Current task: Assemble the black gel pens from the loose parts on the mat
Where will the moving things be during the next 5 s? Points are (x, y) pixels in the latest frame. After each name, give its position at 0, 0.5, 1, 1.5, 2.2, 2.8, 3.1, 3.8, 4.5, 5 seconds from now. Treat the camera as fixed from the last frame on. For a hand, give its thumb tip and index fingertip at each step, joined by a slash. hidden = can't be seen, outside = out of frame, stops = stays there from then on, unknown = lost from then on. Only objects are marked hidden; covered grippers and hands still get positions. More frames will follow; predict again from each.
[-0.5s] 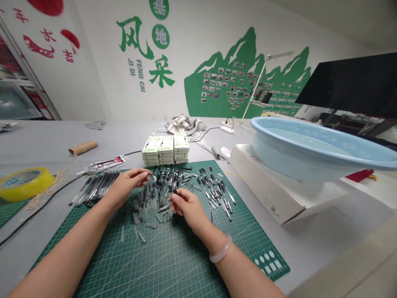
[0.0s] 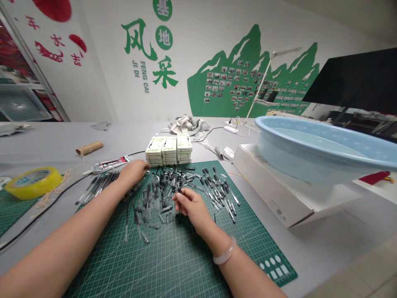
black gel pen with clear barrel: (178, 192) (178, 192) (175, 193) (176, 193) (175, 193) (174, 192) (174, 193) (170, 189) (108, 169) (103, 178)
left hand: (147, 170)/(150, 171) (152, 170)/(153, 169) (170, 183)/(171, 179) (174, 189)/(175, 185) (173, 188)/(175, 185) (172, 187)/(174, 184) (171, 187)/(174, 186) (169, 184)/(171, 180) (112, 176)/(110, 176) (111, 179)/(107, 181)
right hand: (177, 193)/(175, 199) (177, 192)/(175, 200) (174, 195)/(171, 201) (173, 200)/(180, 198) (177, 195)/(176, 199) (176, 196)/(173, 202) (177, 195)/(171, 203) (171, 198)/(169, 204) (177, 196)/(176, 197) (182, 194)/(180, 195)

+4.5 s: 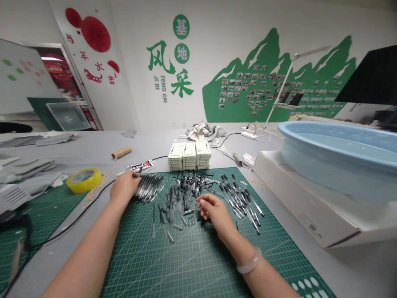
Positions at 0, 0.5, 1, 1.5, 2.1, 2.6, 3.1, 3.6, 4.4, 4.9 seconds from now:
black gel pen with clear barrel: (139, 171) (135, 178) hidden hidden hidden hidden hidden hidden hidden hidden
pile of loose pen parts: (191, 197) (191, 197) (191, 197) (191, 194) (197, 194) (201, 195) (203, 198) (204, 199) (204, 204) (199, 203)
left hand: (142, 178)/(140, 178) (141, 180)/(137, 182) (161, 190)/(160, 187) (182, 220)/(174, 198) (195, 196)/(187, 182) (198, 194)/(192, 181) (199, 193)/(194, 181) (198, 186)/(192, 174) (202, 187)/(197, 177) (182, 186)/(174, 176)
right hand: (201, 200)/(199, 200) (205, 198)/(202, 198) (205, 198)/(202, 198) (201, 196)/(205, 180) (194, 182)/(197, 173) (209, 179)/(208, 171) (222, 189)/(224, 179) (218, 183)/(220, 174) (215, 191)/(218, 181) (215, 189)/(218, 180)

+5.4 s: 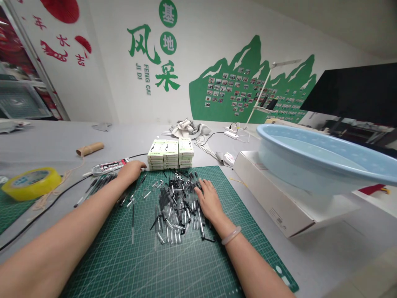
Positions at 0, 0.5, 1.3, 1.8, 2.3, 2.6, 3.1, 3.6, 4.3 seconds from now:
black gel pen with clear barrel: hidden hidden hidden hidden hidden (181, 204) (175, 206) (164, 202) (162, 197)
thin pen refill: (133, 223) (133, 223) (133, 223) (133, 223) (133, 223) (133, 223) (129, 227) (138, 164) (145, 170)
left hand: (142, 169)/(146, 168) (141, 170)/(142, 169) (135, 190)/(137, 191) (141, 194)/(145, 195) (137, 193)/(141, 193) (134, 204)/(128, 208) (140, 210)/(136, 213) (143, 169)/(144, 166) (148, 173)/(151, 171)
right hand: (197, 189)/(199, 180) (197, 188)/(200, 180) (198, 189)/(200, 181) (181, 202)/(182, 200) (185, 212)/(185, 207) (182, 205)/(182, 208) (173, 210)/(173, 204) (165, 211)/(165, 208) (165, 213)/(163, 210)

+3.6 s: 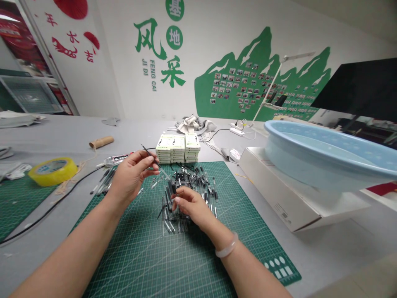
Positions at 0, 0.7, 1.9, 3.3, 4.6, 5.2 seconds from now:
black gel pen with clear barrel: (173, 191) (171, 187) (184, 189) (181, 185) stops
thin pen refill: (150, 155) (156, 160) hidden hidden hidden hidden
left hand: (155, 159)/(156, 156) (160, 163)/(162, 161) (154, 178)/(156, 180) (177, 180)/(179, 179) (181, 177)/(181, 175) (180, 175)/(179, 174)
right hand: (174, 199)/(174, 197) (174, 200)/(173, 198) (184, 190)/(182, 190) (181, 192)/(183, 193) (186, 187)/(184, 194) (187, 186)/(182, 194)

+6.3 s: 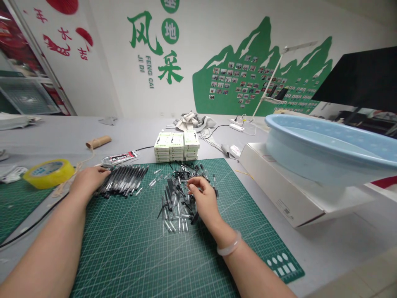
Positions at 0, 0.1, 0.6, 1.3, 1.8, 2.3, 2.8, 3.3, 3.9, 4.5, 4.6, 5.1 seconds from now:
black gel pen with clear barrel: hidden hidden hidden hidden hidden (202, 182) (196, 184) (195, 185) (188, 186) (192, 184) stops
thin pen refill: hidden hidden hidden hidden (170, 190) (164, 189) (167, 173) (166, 167) (177, 176) hidden hidden hidden
left hand: (112, 172)/(107, 173) (113, 172)/(108, 173) (116, 169)/(112, 168) (166, 189)/(171, 191) (163, 191)/(168, 194) (160, 182)/(162, 184) (169, 175)/(171, 173) (164, 169)/(167, 167) (169, 175)/(178, 173) (138, 168)/(143, 168) (134, 170)/(138, 169) (138, 180)/(142, 180)
right hand: (192, 185)/(189, 183) (193, 185)/(189, 183) (194, 191)/(189, 189) (201, 188)/(197, 186) (212, 183)/(212, 184) (201, 187)/(203, 186) (194, 186)/(194, 187) (193, 187)/(191, 185) (189, 190)/(184, 185) (192, 186)/(189, 182) stops

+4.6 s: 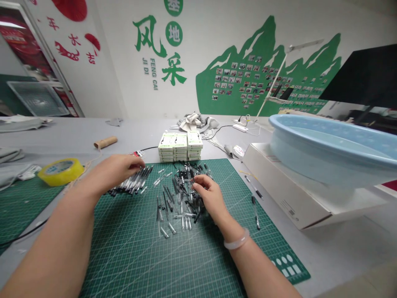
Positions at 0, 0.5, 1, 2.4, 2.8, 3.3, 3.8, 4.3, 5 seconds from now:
black gel pen with clear barrel: (195, 183) (196, 183) (200, 179) (195, 185) (193, 187) (186, 184) (184, 184) stops
left hand: (140, 168)/(143, 168) (144, 179)/(147, 179) (147, 180)/(151, 181) (177, 171)/(174, 168) (176, 171)/(174, 166) (178, 178)/(178, 175) (180, 175)/(178, 172) stops
right hand: (195, 185)/(193, 181) (196, 184)/(195, 181) (200, 182)/(199, 178) (193, 187)/(191, 184) (191, 189)/(188, 185) (191, 187)/(187, 186) (186, 188)/(187, 188) (187, 186)/(184, 191) (187, 186)/(181, 192)

